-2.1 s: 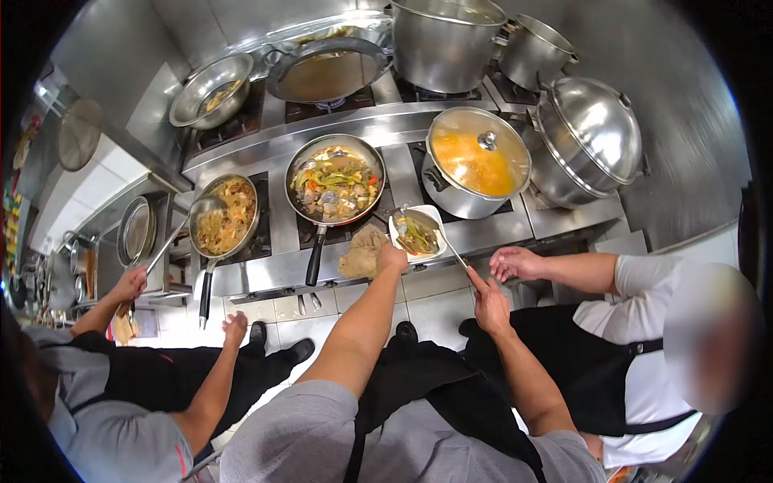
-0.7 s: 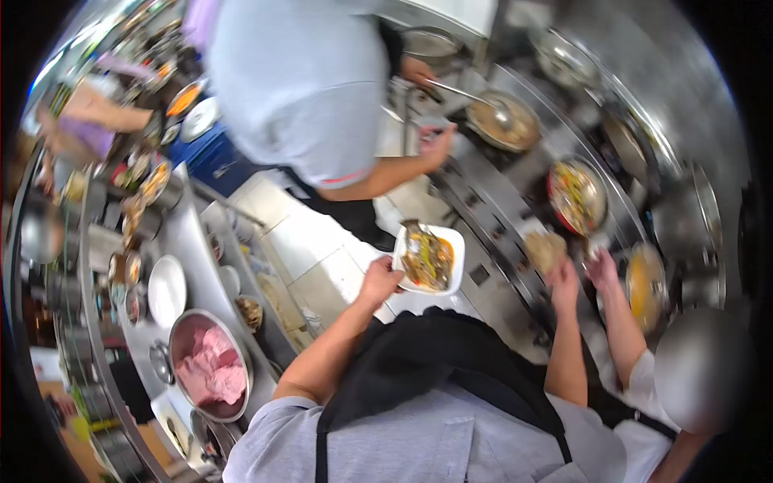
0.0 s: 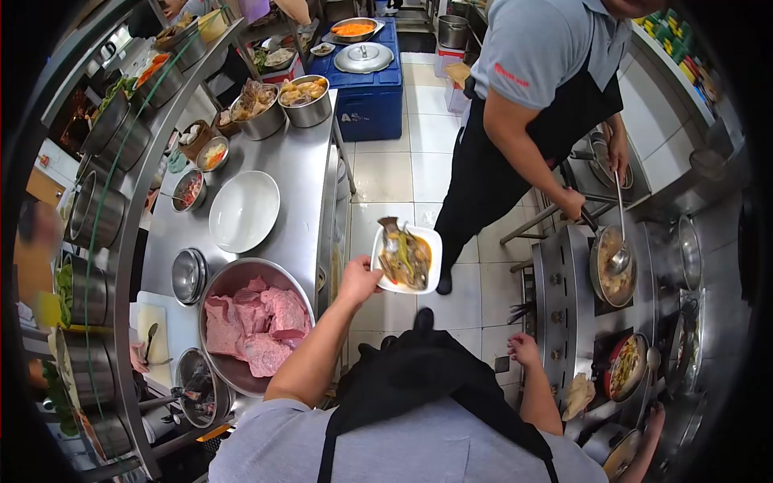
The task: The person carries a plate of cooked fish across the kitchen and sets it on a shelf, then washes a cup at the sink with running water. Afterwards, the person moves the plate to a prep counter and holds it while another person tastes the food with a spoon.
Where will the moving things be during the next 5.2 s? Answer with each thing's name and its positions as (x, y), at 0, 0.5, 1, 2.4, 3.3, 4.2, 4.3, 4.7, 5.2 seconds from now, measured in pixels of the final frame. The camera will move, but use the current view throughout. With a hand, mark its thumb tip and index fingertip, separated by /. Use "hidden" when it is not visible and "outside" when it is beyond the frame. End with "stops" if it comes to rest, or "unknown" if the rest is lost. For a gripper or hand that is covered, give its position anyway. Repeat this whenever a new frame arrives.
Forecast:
white square plate of cooked fish: (406, 257) (367, 187) (372, 117) (429, 29) (433, 10) outside outside outside outside
left hand: (380, 271)/(380, 267) (342, 208)/(344, 207) (354, 131)/(354, 132) (414, 27)/(417, 30) (419, 13)/(422, 15) (397, 0)/(397, 2) outside outside outside
right hand: (511, 342)/(509, 341) (496, 268)/(489, 260) (460, 211)/(456, 210) (447, 142)/(447, 148) (442, 14)/(442, 14) outside outside outside outside

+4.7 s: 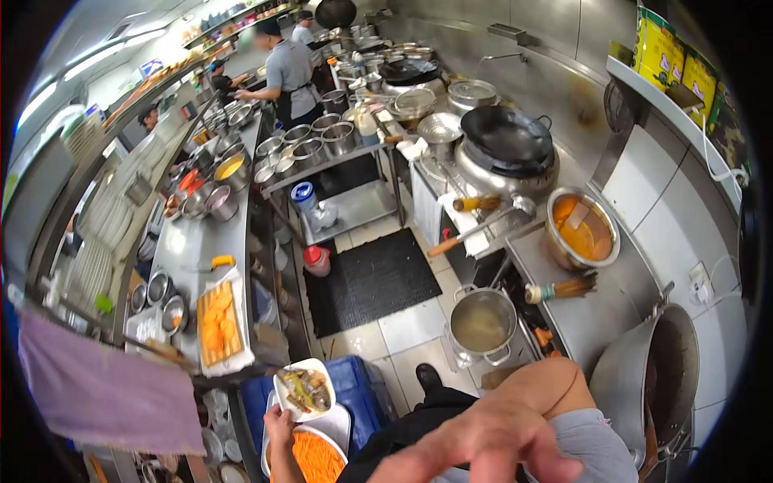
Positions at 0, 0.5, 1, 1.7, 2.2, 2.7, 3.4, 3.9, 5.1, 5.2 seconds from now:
white square plate of cooked fish: (304, 390) (286, 308) (292, 262) (277, 279) (267, 281) stops
left hand: (289, 411)/(293, 404) (274, 324)/(277, 320) (285, 271)/(285, 269) (284, 279)/(281, 283) (273, 280)/(274, 285) (261, 298)/(260, 304) (253, 252)/(240, 257) (241, 260)/(235, 267) (247, 224)/(244, 233) (249, 227)/(243, 234)
right hand: (565, 466)/outside (402, 205)/(396, 211) (365, 190)/(366, 193) (329, 213)/(326, 214) (335, 225)/(329, 227) (337, 230)/(329, 232) (337, 238)/(329, 240) (343, 235)/(335, 236) (343, 251)/(337, 252) (342, 252)/(336, 252)

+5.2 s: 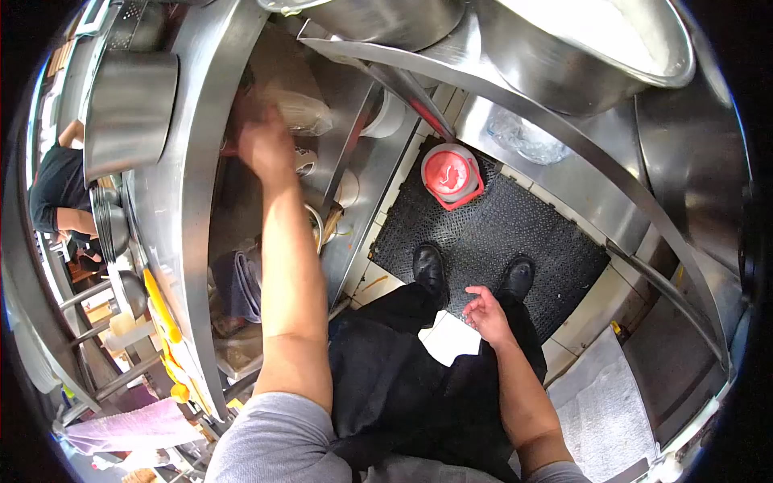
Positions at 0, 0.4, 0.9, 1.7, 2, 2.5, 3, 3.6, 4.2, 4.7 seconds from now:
left hand: (277, 102)/(258, 112) (278, 45)/(265, 42) (316, 103)/(298, 92) (295, 264)/(301, 255) (308, 260)/(314, 254) (318, 342)/(337, 330) outside/(552, 457) outside unknown
right hand: (472, 314)/(467, 291) (471, 322)/(463, 302) (451, 309)/(443, 294) (281, 215)/(281, 191) (286, 225)/(300, 218) unknown

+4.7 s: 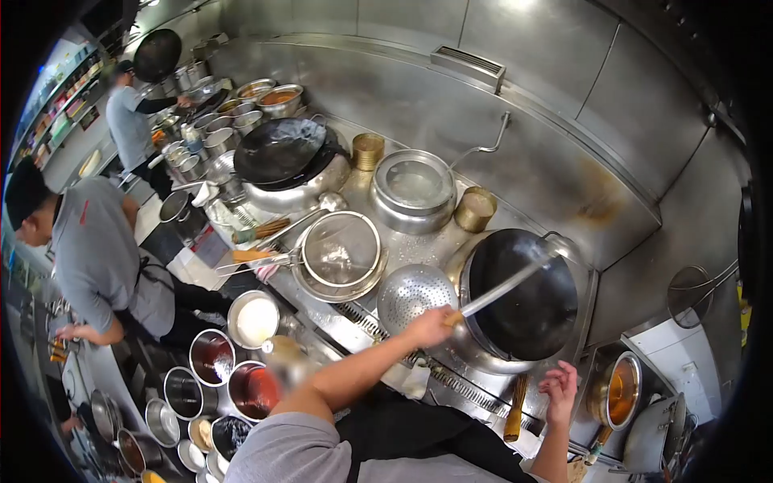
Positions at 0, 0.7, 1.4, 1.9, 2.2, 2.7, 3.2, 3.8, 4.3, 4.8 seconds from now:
long steel ladle with wooden handle: (501, 290) (417, 208) (475, 215) (520, 290) (547, 301) (585, 381) (544, 409) stops
white towel: (533, 451) (533, 451) (533, 451) (533, 451) (533, 451) (533, 451) (533, 451) (423, 442) (473, 482) (449, 430)
left hand: (455, 330)/(454, 317) (431, 229)/(427, 222) (481, 239)/(476, 234) (504, 342)/(504, 313) (506, 363)/(520, 325) (519, 415)/(527, 402) (402, 405)/(392, 394) (376, 476)/(364, 468) (457, 459)/(456, 446) (427, 411)/(421, 409)
right hand: (552, 379)/(561, 363) (531, 345)/(537, 317) (490, 251)/(490, 243) (525, 280)/(527, 285) (555, 302)/(553, 299) (574, 395)/(578, 388) (530, 428)/(534, 422) (498, 433)/(495, 422) (412, 427)/(406, 423) (404, 422)/(401, 410)

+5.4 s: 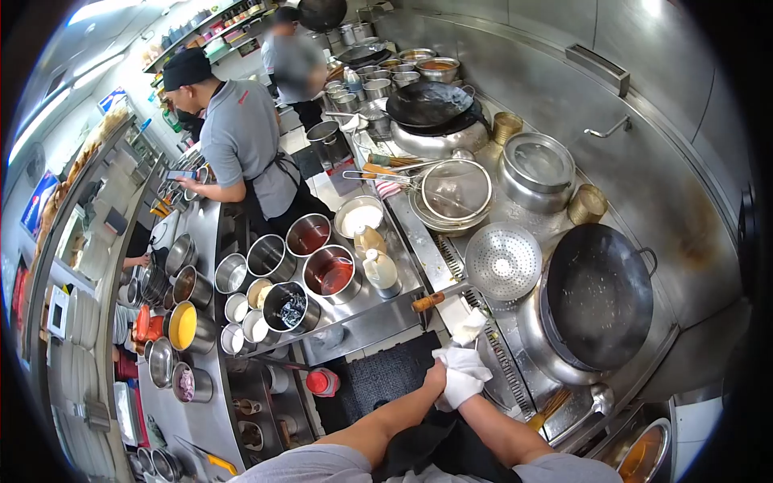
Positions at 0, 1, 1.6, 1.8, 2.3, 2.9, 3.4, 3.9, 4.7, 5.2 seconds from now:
left hand: (451, 367)/(437, 361) (304, 409)/(307, 400) (299, 370)/(302, 372) (303, 379)/(306, 381) (302, 364)/(305, 362) (304, 364)/(307, 360) (300, 365)/(304, 363) (295, 359)/(298, 359) (301, 357)/(304, 360) (307, 389)/(308, 386)
right hand: (439, 363)/(452, 352) (441, 364)/(445, 363) (445, 365)/(445, 369) (447, 358)/(448, 362) (449, 339)/(452, 342) (450, 340)/(454, 342) (449, 345)/(454, 346) (447, 354)/(453, 355) (442, 307)/(438, 308) (337, 255)/(322, 254)

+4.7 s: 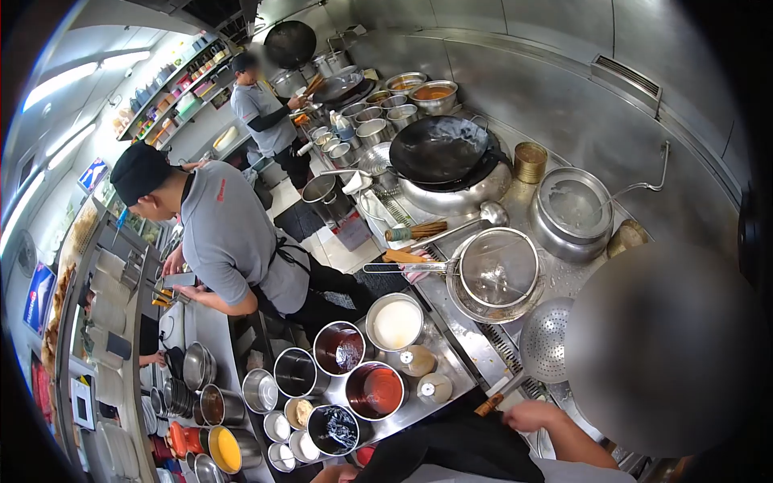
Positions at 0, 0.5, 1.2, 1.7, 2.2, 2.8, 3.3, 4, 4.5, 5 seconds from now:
left hand: (360, 468)/(363, 467) outside outside outside outside outside outside outside outside outside
right hand: (508, 424)/(502, 420) (394, 413)/(375, 410) outside (376, 466)/(374, 463) outside outside outside outside outside outside

